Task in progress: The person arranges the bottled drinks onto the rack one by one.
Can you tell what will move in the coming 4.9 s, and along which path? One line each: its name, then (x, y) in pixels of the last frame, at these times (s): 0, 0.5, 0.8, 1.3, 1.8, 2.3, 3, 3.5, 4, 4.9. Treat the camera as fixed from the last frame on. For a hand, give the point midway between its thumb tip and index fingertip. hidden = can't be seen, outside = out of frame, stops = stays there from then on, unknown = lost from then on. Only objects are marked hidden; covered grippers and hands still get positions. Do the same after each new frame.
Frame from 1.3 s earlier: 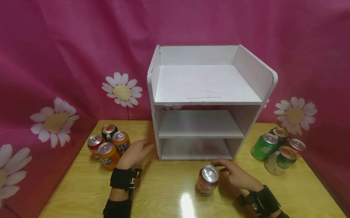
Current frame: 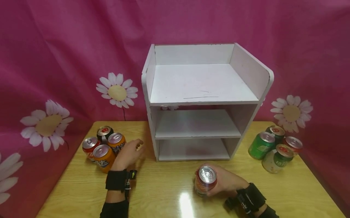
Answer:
red Coca-Cola can: (206, 180) (206, 171) (211, 163) (215, 147) (219, 120) (221, 96) (207, 79) (204, 78) (202, 77) (191, 76)
right hand: (203, 179) (203, 168) (207, 158) (211, 143) (214, 115) (213, 89) (202, 73) (201, 72) (198, 73) (188, 78)

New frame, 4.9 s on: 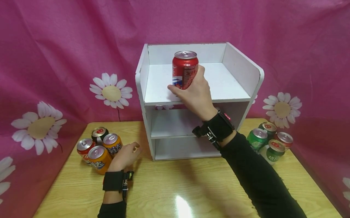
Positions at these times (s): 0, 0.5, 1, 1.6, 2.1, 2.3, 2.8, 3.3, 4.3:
red Coca-Cola can: (185, 75) (178, 75) (171, 74) (166, 75) stops
right hand: (182, 78) (177, 78) (170, 78) (165, 79) stops

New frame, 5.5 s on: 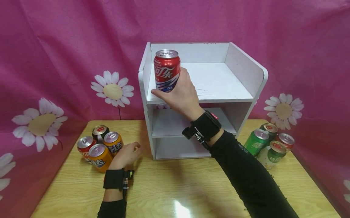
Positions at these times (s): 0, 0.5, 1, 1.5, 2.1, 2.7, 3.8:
right hand: (166, 80) (167, 83) (166, 83) (165, 83) (166, 84) (164, 85) (162, 86)

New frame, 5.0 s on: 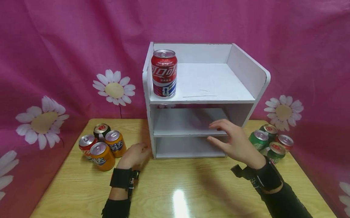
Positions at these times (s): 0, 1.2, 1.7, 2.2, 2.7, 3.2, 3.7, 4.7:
green and white kvass can: (273, 154) (273, 154) (273, 154) (271, 156) (271, 156) (268, 157) (265, 159) (251, 145)
right hand: (210, 134) (274, 168) (274, 152) (269, 150) (270, 150) (267, 149) (264, 152) (246, 138)

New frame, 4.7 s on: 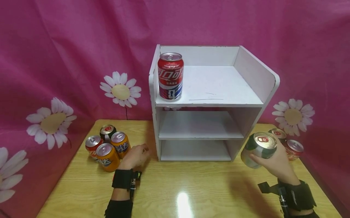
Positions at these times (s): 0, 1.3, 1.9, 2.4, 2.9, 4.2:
green and white kvass can: (259, 150) (240, 110) (237, 89) (228, 82) (223, 80) (209, 78)
right hand: (253, 143) (230, 107) (229, 86) (222, 77) (220, 74) (203, 85)

